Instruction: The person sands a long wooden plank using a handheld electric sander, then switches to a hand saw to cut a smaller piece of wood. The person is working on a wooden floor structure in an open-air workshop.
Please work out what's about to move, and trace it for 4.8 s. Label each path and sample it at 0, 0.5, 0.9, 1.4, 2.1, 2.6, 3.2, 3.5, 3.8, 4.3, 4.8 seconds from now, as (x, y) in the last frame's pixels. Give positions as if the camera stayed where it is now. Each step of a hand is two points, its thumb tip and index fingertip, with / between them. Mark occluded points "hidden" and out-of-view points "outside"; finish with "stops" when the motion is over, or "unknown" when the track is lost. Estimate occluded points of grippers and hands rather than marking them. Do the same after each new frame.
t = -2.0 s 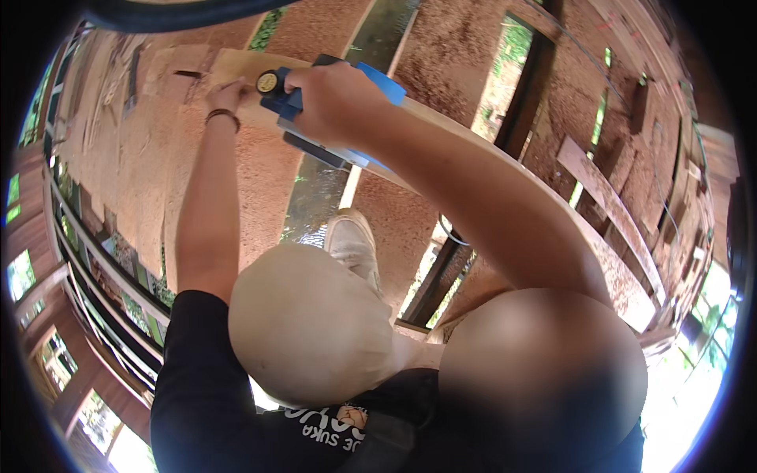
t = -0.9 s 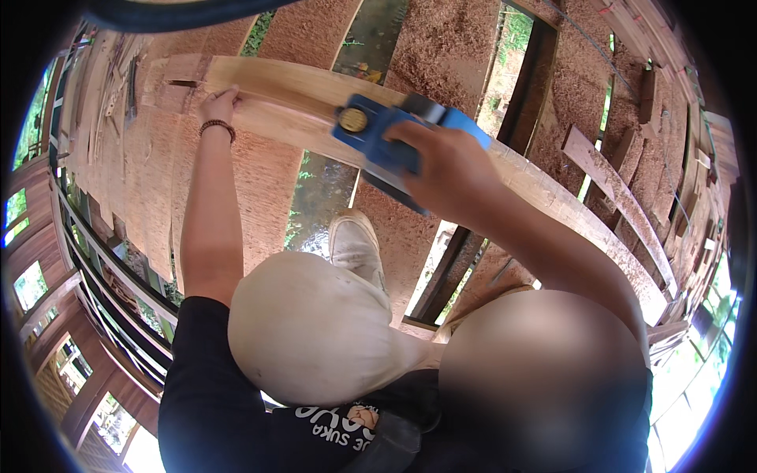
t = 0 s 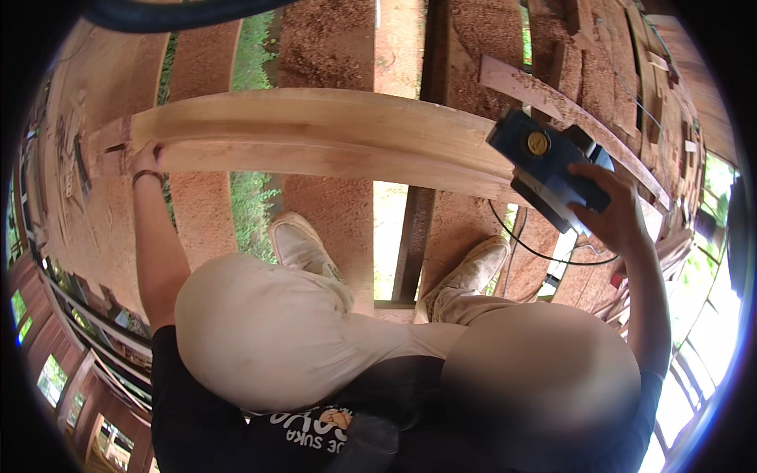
blue electric hand planer: (550, 168) (442, 167) (240, 137) (472, 112) (552, 152) (519, 172) (507, 166) (492, 174) (504, 162) (413, 143) (218, 127)
thin wooden strip: (325, 143) (287, 142) (198, 141) (340, 142) (325, 129) (254, 117) (254, 117) (254, 117) (297, 119) (279, 120) (190, 123)
left hand: (152, 136)/(153, 138) (158, 140)/(158, 144) (162, 137)/(163, 139) (160, 128)/(159, 137) (168, 111)/(142, 120) (490, 163)/(481, 103) (469, 156)/(465, 109) (383, 96)/(389, 65) (157, 119)/(146, 136) (170, 115)/(167, 124) (176, 115)/(172, 123)
right hand: (577, 207)/(572, 171) (479, 192)/(463, 164) (236, 160)/(229, 137) (492, 116)/(485, 80) (572, 168)/(571, 132) (534, 188)/(531, 149) (533, 187)/(528, 144) (536, 205)/(525, 160) (532, 193)/(524, 157) (452, 169)/(432, 139) (223, 132)/(215, 112)

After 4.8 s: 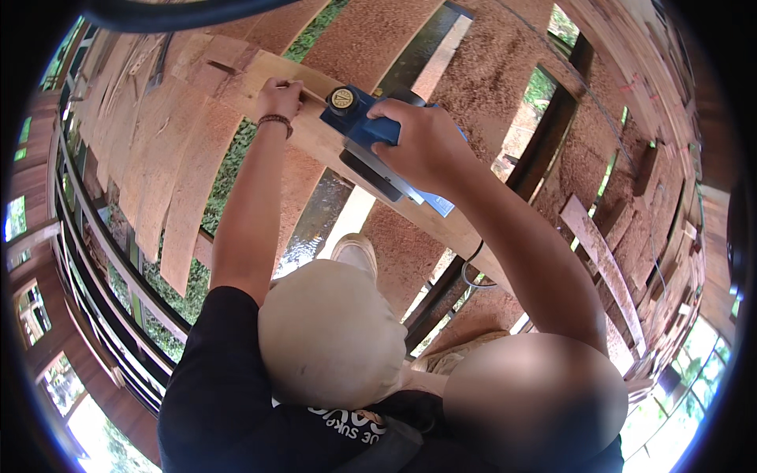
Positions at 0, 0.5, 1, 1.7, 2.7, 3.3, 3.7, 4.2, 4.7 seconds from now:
blue electric hand planer: (381, 142) (553, 278) (553, 299) (542, 286) (535, 257) (498, 239) (387, 154) (549, 287) (465, 221)
thin wooden strip: (315, 99) (435, 185) (435, 185) (399, 173) (392, 163) (384, 160) (390, 167) (397, 175) (366, 158)
left hand: (303, 81)/(293, 84) (367, 75)/(344, 55) (569, 275)/(550, 260) (293, 78)/(272, 78) (284, 85)/(274, 93) (284, 88)/(276, 94) (286, 86)/(282, 93) (275, 89)/(272, 92) (274, 96)/(270, 97)
right hand: (385, 150)/(385, 125) (560, 302)/(568, 272) (556, 321)/(568, 294) (554, 314)/(557, 294) (554, 289)/(554, 266) (514, 268)/(510, 244) (390, 159)/(377, 128) (561, 317)/(563, 299) (483, 251)/(476, 225)

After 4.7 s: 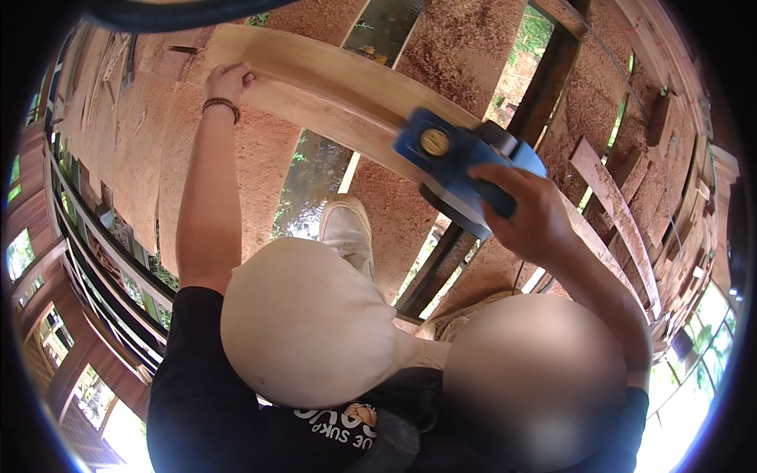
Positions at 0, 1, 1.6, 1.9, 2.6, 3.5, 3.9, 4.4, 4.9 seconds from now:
blue electric hand planer: (464, 168) (566, 259) (426, 140) (359, 105) (526, 219) (556, 253) (507, 208) (356, 110) (572, 258)
thin wooden strip: (355, 111) (397, 131) (324, 98) (339, 103) (373, 116) (382, 135) (366, 124) (380, 128) (393, 131)
right hand: (487, 202)/(476, 173) (579, 290)/(580, 273) (438, 165)/(424, 132) (353, 111)/(351, 79) (544, 257)/(540, 234) (573, 283)/(574, 261) (527, 246)/(523, 219) (365, 120)/(347, 89) (587, 289)/(588, 268)

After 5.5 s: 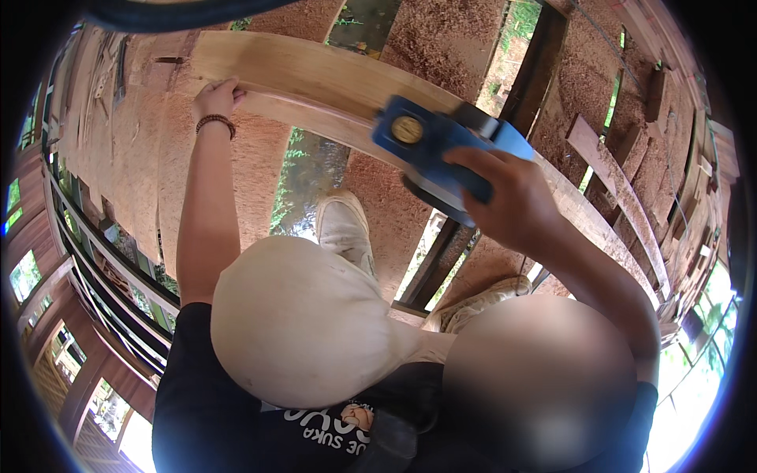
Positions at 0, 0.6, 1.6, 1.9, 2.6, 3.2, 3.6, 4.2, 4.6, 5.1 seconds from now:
blue electric hand planer: (444, 156) (523, 165) (373, 123) (360, 111) (538, 214) (333, 106) (532, 166) (517, 197) (387, 128) (548, 178)
thin wooden strip: (343, 112) (371, 122) (275, 93) (300, 100) (367, 124) (373, 122) (377, 120) (374, 124) (300, 98) (379, 123)
left hand: (233, 76)/(232, 82) (230, 75)/(229, 80) (237, 77)/(237, 80) (238, 73)/(236, 76) (237, 80)/(232, 86) (242, 80)/(240, 85) (244, 78)/(242, 82) (247, 79)/(245, 84) (255, 76)/(255, 80) (247, 76)/(245, 82)
right hand: (466, 189)/(450, 157) (546, 191)/(539, 160) (379, 152)/(364, 123) (352, 122)/(344, 92) (563, 248)/(560, 226) (339, 122)/(322, 92) (564, 197)/(558, 161) (538, 236)/(534, 211) (411, 141)/(392, 112) (576, 210)/(573, 176)

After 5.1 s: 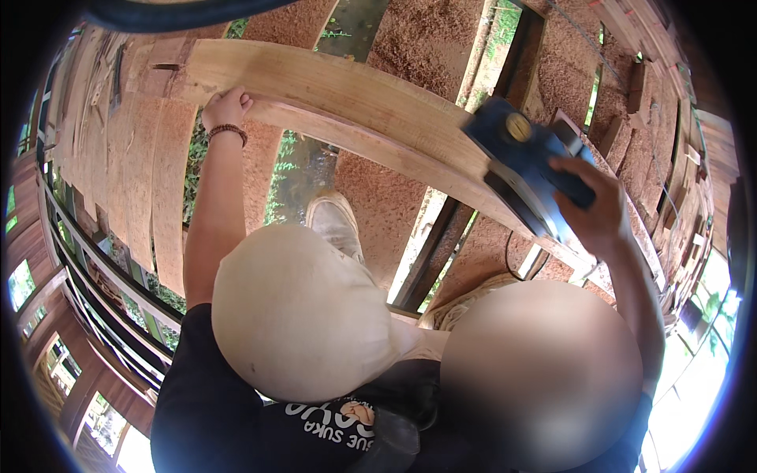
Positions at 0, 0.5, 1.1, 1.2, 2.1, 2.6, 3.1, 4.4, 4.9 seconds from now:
blue electric hand planer: (529, 168) (494, 197) (365, 115) (414, 121) (489, 186) (368, 112) (552, 229) (559, 219) (485, 180)
thin wooden strip: (367, 129) (360, 130) (322, 115) (316, 112) (368, 132) (378, 135) (387, 138) (396, 142) (373, 135)
left hand: (242, 85)/(239, 90) (244, 87)/(243, 92) (251, 81)/(247, 88) (251, 84)/(245, 92) (254, 87)/(249, 94) (257, 84)/(252, 91) (257, 79)/(252, 87) (256, 86)/(254, 94) (256, 91)/(252, 98)
right hand: (559, 197)/(552, 164) (519, 232)/(511, 207) (380, 117)/(361, 88) (440, 129)/(424, 95) (516, 223)/(506, 197) (386, 115)/(367, 85) (573, 259)/(570, 237) (579, 252)/(578, 229) (510, 213)/(499, 186)

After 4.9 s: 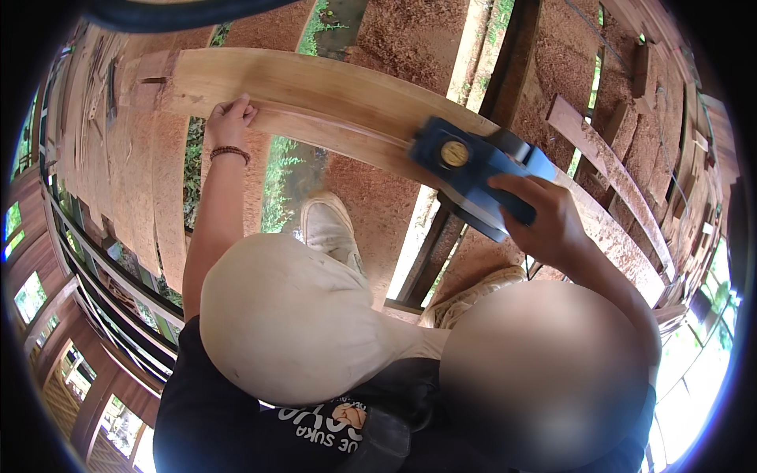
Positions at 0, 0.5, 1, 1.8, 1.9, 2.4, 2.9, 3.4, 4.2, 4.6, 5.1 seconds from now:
blue electric hand planer: (479, 175) (392, 122) (537, 229) (364, 131) (427, 141) (549, 216) (417, 140) (509, 138) (631, 211) (593, 212) (621, 214)
thin wooden strip: (367, 130) (302, 109) (381, 131) (328, 112) (321, 110) (383, 132) (325, 110) (399, 130) (535, 193) stops
left hand: (245, 94)/(241, 102) (255, 88)/(250, 96) (247, 88)/(242, 97) (258, 85)/(253, 94) (258, 86)/(252, 94) (253, 89)/(248, 96) (257, 91)/(253, 95) (253, 80)/(248, 88) (619, 142)/(610, 105) (587, 171)/(584, 143) (295, 12)/(282, 12)
right hand: (507, 210)/(494, 182) (422, 136)/(405, 104) (561, 260)/(556, 242) (388, 159)/(363, 127) (458, 168)/(433, 136) (573, 247)/(570, 226) (439, 165)/(420, 133) (520, 134)/(524, 99) (643, 217)/(650, 192) (612, 214)/(618, 187) (637, 234)/(644, 207)

